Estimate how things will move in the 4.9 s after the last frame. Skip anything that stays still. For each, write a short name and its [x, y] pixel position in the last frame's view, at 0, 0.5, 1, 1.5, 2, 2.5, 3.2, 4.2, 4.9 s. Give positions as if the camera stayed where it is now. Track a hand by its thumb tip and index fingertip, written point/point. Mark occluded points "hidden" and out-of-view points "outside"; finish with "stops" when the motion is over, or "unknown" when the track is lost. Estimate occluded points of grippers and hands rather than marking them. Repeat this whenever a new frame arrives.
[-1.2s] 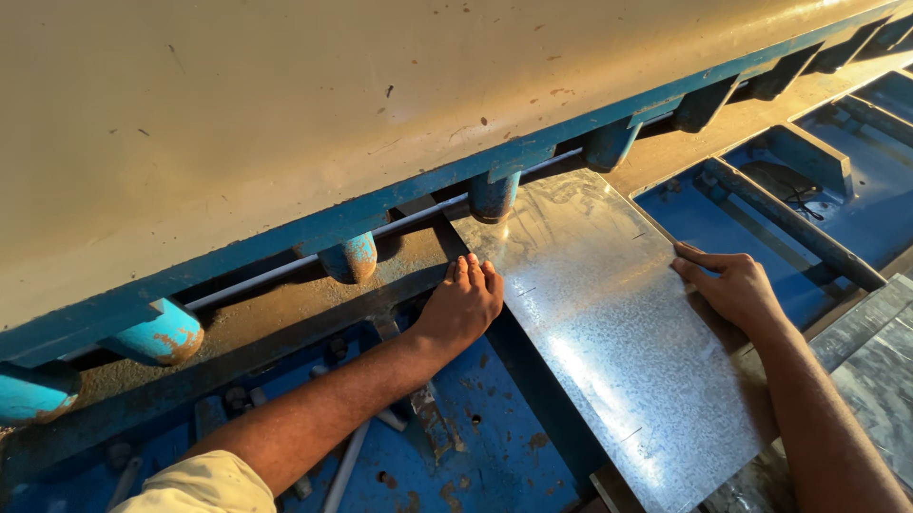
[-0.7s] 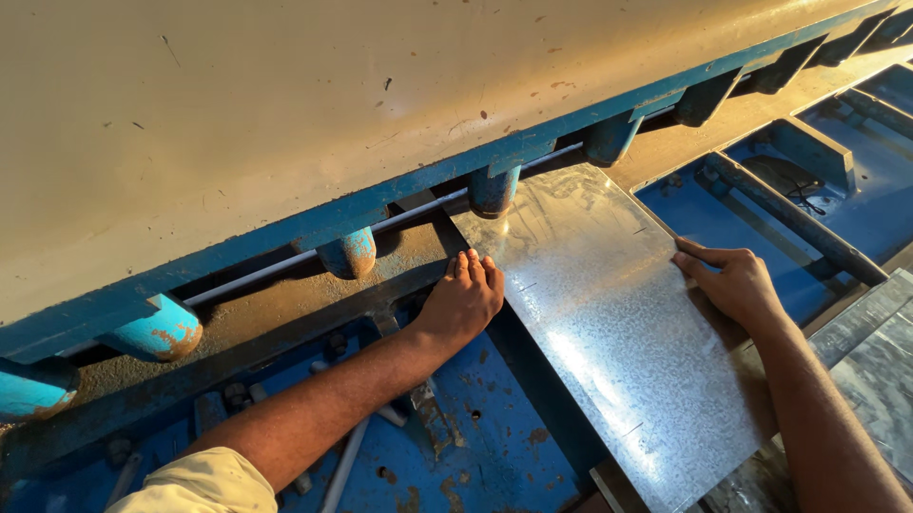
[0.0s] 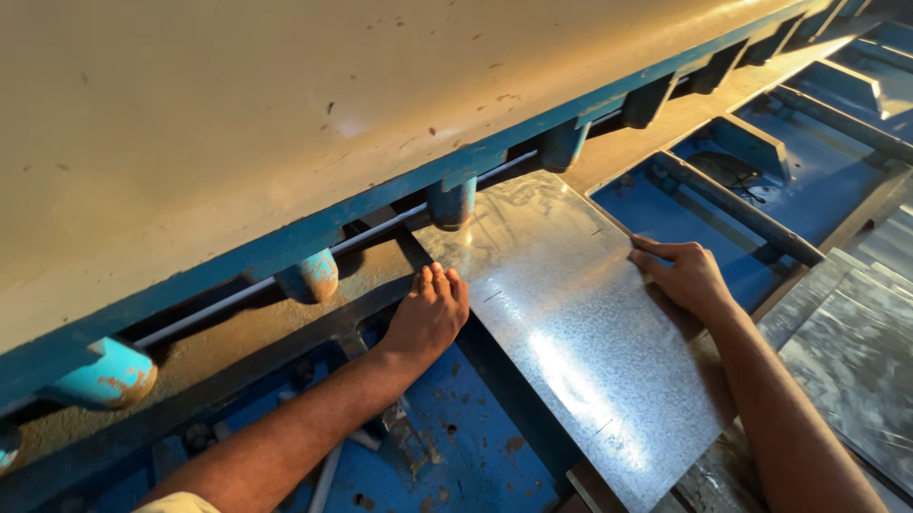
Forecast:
shiny galvanized metal sheet: [578, 322] [576, 324] [575, 324] [580, 321] [580, 323] [578, 330] [577, 328] [527, 261] [526, 257]
left hand: [445, 291]/[447, 270] [444, 291]/[447, 270] [444, 290]/[449, 269] [445, 291]/[446, 268] [447, 292]/[448, 278] [473, 316]/[478, 308] [477, 320]/[473, 322] [466, 302]/[463, 286] [465, 295]/[455, 277]
right hand: [634, 258]/[635, 240] [633, 256]/[632, 241] [634, 256]/[633, 242] [631, 253]/[631, 238] [630, 255]/[637, 224] [635, 255]/[662, 214] [639, 264]/[654, 228] [606, 320]/[595, 244] [597, 310]/[594, 235]

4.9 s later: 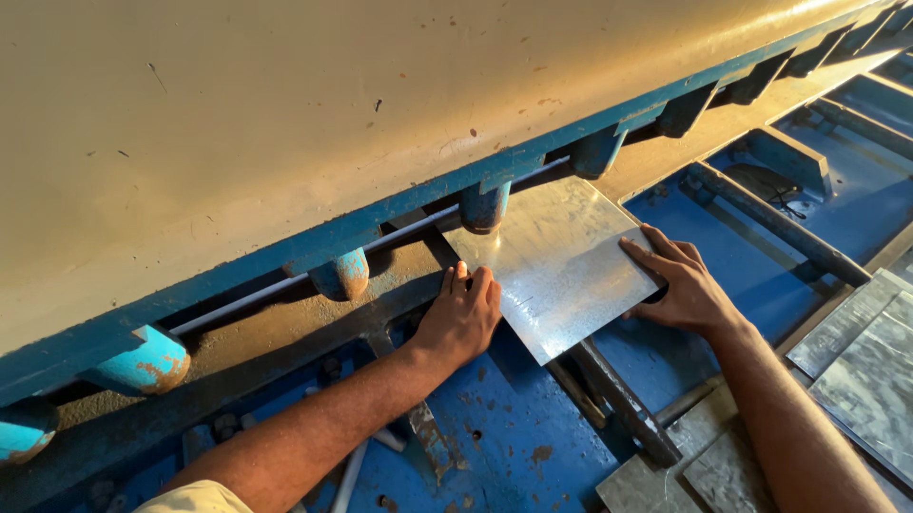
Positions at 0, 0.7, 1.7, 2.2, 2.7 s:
left hand: [491, 301]/[482, 282] [490, 300]/[484, 285] [500, 306]/[485, 283] [500, 307]/[482, 284] [486, 312]/[483, 302]

